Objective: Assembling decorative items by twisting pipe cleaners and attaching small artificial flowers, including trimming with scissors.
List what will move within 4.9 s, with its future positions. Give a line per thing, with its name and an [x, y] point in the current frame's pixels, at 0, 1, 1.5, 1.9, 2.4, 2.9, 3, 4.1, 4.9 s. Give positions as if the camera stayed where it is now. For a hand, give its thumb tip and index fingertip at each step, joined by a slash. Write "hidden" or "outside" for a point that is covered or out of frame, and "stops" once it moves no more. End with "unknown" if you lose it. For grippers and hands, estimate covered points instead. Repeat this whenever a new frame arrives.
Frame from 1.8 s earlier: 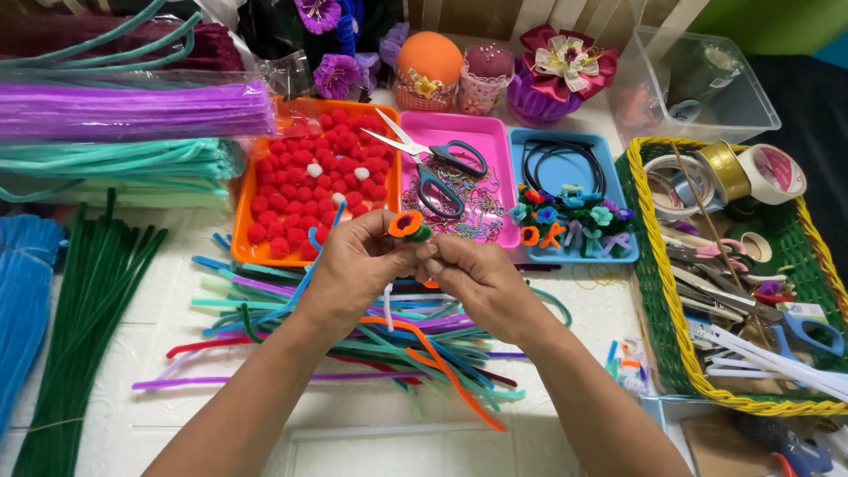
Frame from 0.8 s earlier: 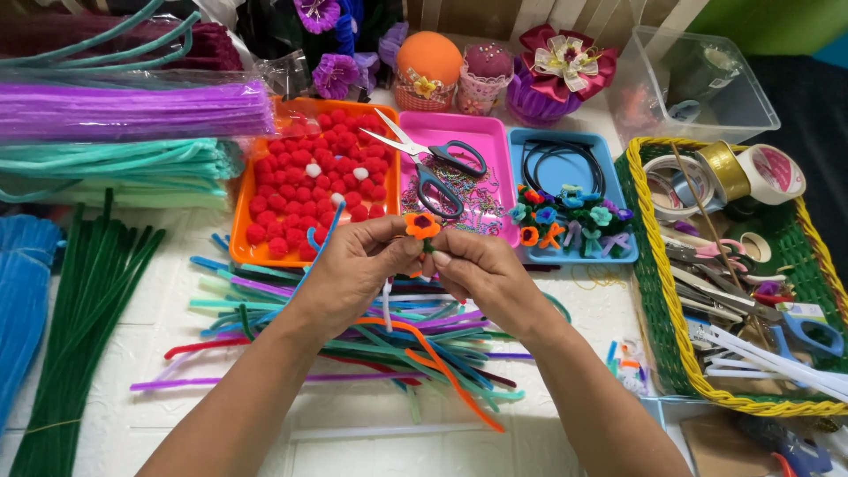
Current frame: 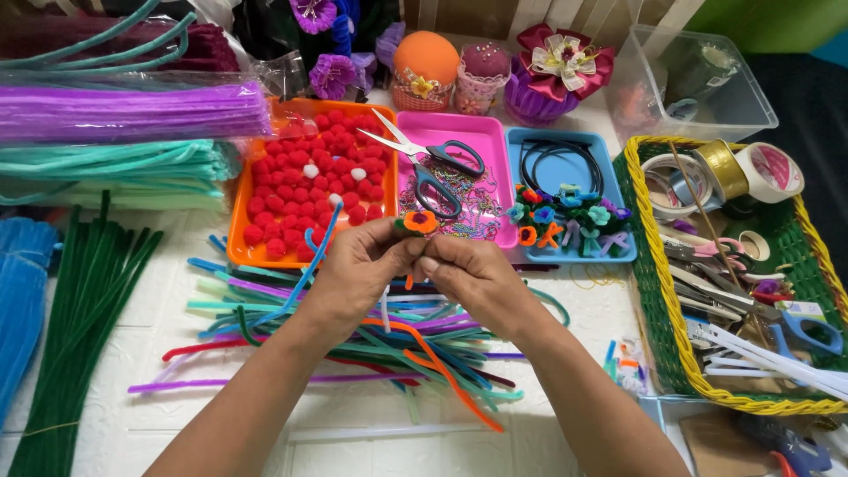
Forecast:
orange pipe cleaner flower: [419, 228] [412, 228] [425, 231] [419, 230] [410, 223] [416, 225] [418, 224] [422, 228] [440, 230]
right hand: [424, 262]/[415, 283] [439, 255]/[422, 273] [436, 261]/[418, 277] [432, 263]/[423, 282] [430, 261]/[421, 282] [426, 265]/[413, 286] [429, 263]/[414, 280] [435, 263]/[422, 283] [440, 255]/[440, 282]

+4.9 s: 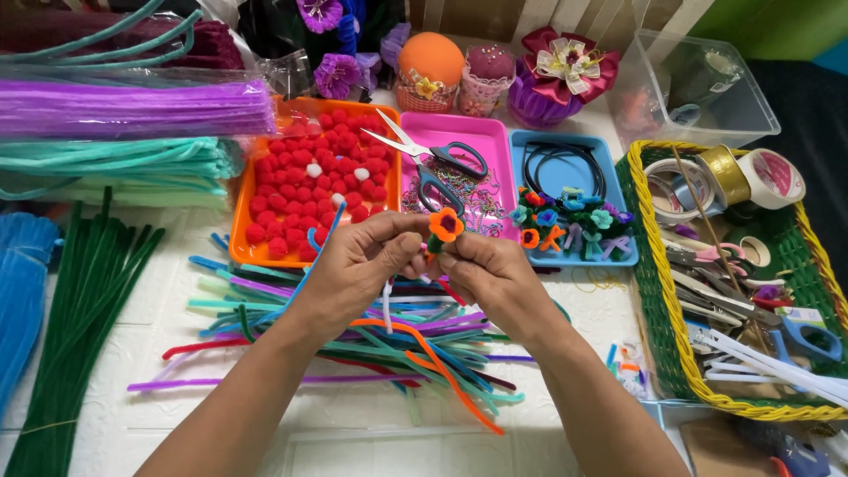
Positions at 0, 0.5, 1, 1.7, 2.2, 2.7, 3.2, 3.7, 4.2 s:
orange pipe cleaner flower: [444, 232] [433, 235] [424, 224] [416, 222] [416, 227] [406, 221] [407, 215] [395, 220] [403, 222]
left hand: [417, 237]/[432, 226] [438, 251]/[434, 236] [427, 240]/[430, 244] [426, 239]/[430, 232] [428, 239]/[441, 236] [430, 241]/[424, 232] [414, 233]/[427, 225] [418, 243]/[417, 233] [420, 240]/[431, 235]
right hand: [444, 257]/[444, 284] [438, 257]/[419, 267] [429, 258]/[418, 270] [452, 239]/[441, 244] [456, 242]/[441, 257] [435, 252]/[429, 273] [443, 253]/[431, 265] [424, 264]/[419, 279] [438, 249]/[426, 265]

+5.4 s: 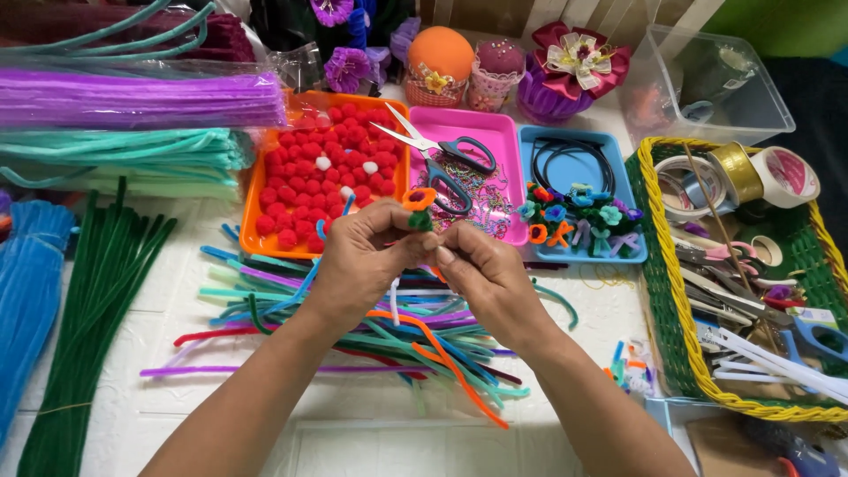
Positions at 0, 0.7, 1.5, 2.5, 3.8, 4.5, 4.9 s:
orange pipe cleaner flower: [420, 209] [431, 206] [429, 205] [442, 200] [418, 225] [409, 234] [402, 238]
white pipe cleaner flower: [394, 299] [394, 299] [394, 299] [394, 299] [394, 299] [378, 248] [376, 235]
left hand: [436, 240]/[434, 228] [431, 229]/[436, 220] [441, 238]/[438, 236] [425, 279]/[430, 258] [385, 271]/[385, 260] [384, 270]/[367, 253] [396, 261]/[389, 235]
right hand: [445, 250]/[431, 265] [445, 244]/[437, 259] [443, 252]/[435, 266] [452, 232]/[449, 238] [440, 250]/[437, 256] [436, 257]/[432, 258] [419, 265]/[419, 265]

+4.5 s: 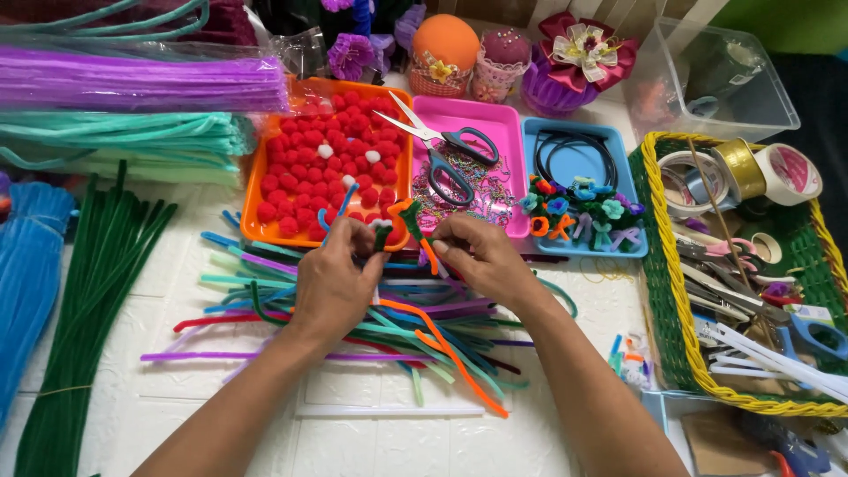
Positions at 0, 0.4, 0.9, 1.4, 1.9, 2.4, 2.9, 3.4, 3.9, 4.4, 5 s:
orange pipe cleaner flower: [411, 221] [404, 225] [389, 235] [406, 270] [409, 274] [401, 249] [399, 243] [401, 236] stops
white pipe cleaner flower: [380, 233] [379, 220] [366, 232] [388, 255] [391, 259] [382, 241] [380, 241] [380, 239] stops
purple pipe cleaner flower: [425, 257] [426, 256] [427, 255] [429, 249] [424, 254] [426, 238] [428, 235] [416, 255] [410, 262] [409, 275] [414, 276]
left hand: [384, 257]/[368, 239] [397, 248]/[390, 222] [400, 255]/[400, 240] [406, 273]/[416, 267] [410, 276]/[421, 268] [412, 273]/[418, 262] [395, 260]/[389, 272] [416, 265]/[413, 240] [420, 270]/[414, 243] [411, 275]/[425, 259] [413, 276]/[426, 260]
right hand: [437, 245]/[433, 246] [420, 252]/[420, 252] [432, 264]/[447, 260] [447, 254]/[445, 258] [432, 260]/[428, 265] [434, 247]/[432, 252] [440, 246]/[435, 250] [424, 265]/[420, 270] [416, 271]/[400, 283] [421, 268]/[425, 281] [426, 272]/[425, 285]

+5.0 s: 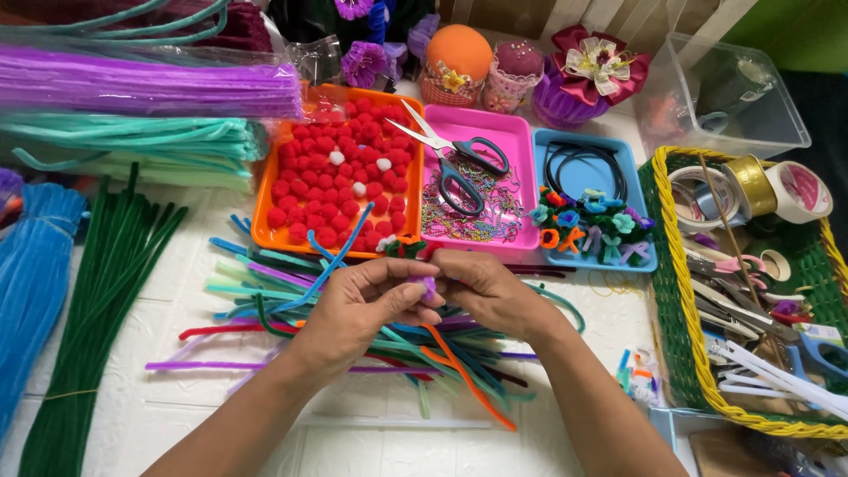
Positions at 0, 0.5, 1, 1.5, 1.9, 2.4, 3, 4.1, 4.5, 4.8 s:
purple pipe cleaner flower: [424, 288] [422, 282] [422, 273] [414, 283] [413, 292] [414, 288] [428, 281] [397, 270] [402, 277] [406, 272]
left hand: [424, 289]/[436, 272] [418, 286]/[431, 267] [415, 280]/[430, 250] [431, 286]/[435, 257] [428, 300]/[438, 276] [411, 281]/[426, 262] [420, 291]/[426, 266] [409, 270]/[416, 255] [415, 279]/[422, 273] [414, 274]/[419, 271]
right hand: [436, 284]/[434, 297] [435, 274]/[426, 284] [432, 279]/[428, 282] [425, 282]/[425, 299] [425, 290]/[432, 308] [423, 288]/[427, 283] [439, 276]/[442, 281] [422, 270]/[399, 285] [424, 283]/[411, 303] [420, 284]/[407, 274]

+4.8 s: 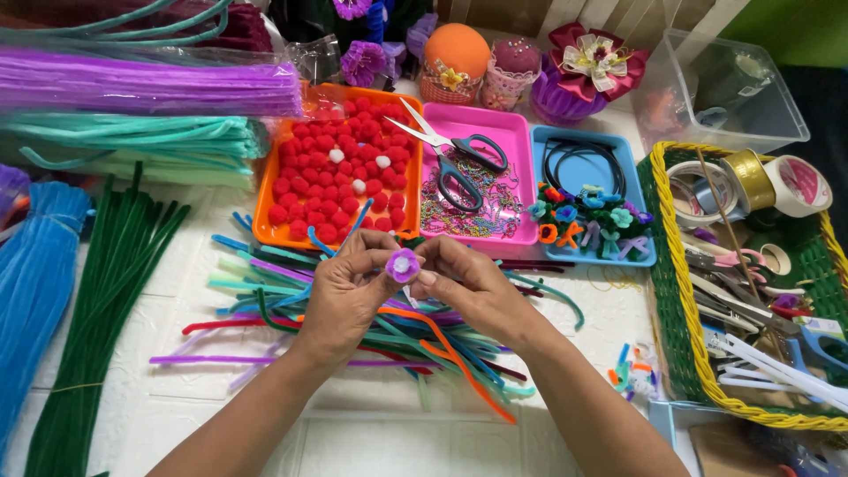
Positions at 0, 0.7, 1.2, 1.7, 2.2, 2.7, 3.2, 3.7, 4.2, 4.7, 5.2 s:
purple pipe cleaner flower: [403, 266] [333, 217] [313, 207] [375, 312] [389, 410] [388, 336] [419, 315] [359, 107] [446, 172] [424, 164] [447, 187]
dark green pipe cleaner: hidden [502, 286] [511, 325] [518, 322] [452, 201] [519, 160] [484, 163] [489, 189] [480, 217] [481, 227] [483, 207]
left hand: [411, 268]/[416, 265] [347, 224]/[354, 218] [327, 211]/[334, 203] [391, 315]/[397, 317] [378, 416]/[403, 413] [394, 341]/[398, 338] [422, 321]/[430, 308] [371, 124]/[387, 116] [445, 184]/[457, 178] [424, 177]/[439, 171] [441, 199]/[456, 196]
right hand: [417, 278]/[404, 268] [405, 311]/[405, 314] [393, 337]/[397, 329] [400, 335]/[410, 326] [449, 252]/[445, 254] [503, 200]/[499, 201] [506, 206]/[496, 197] [529, 211]/[511, 217] [467, 228]/[445, 210] [494, 230]/[469, 225] [500, 210]/[490, 230]

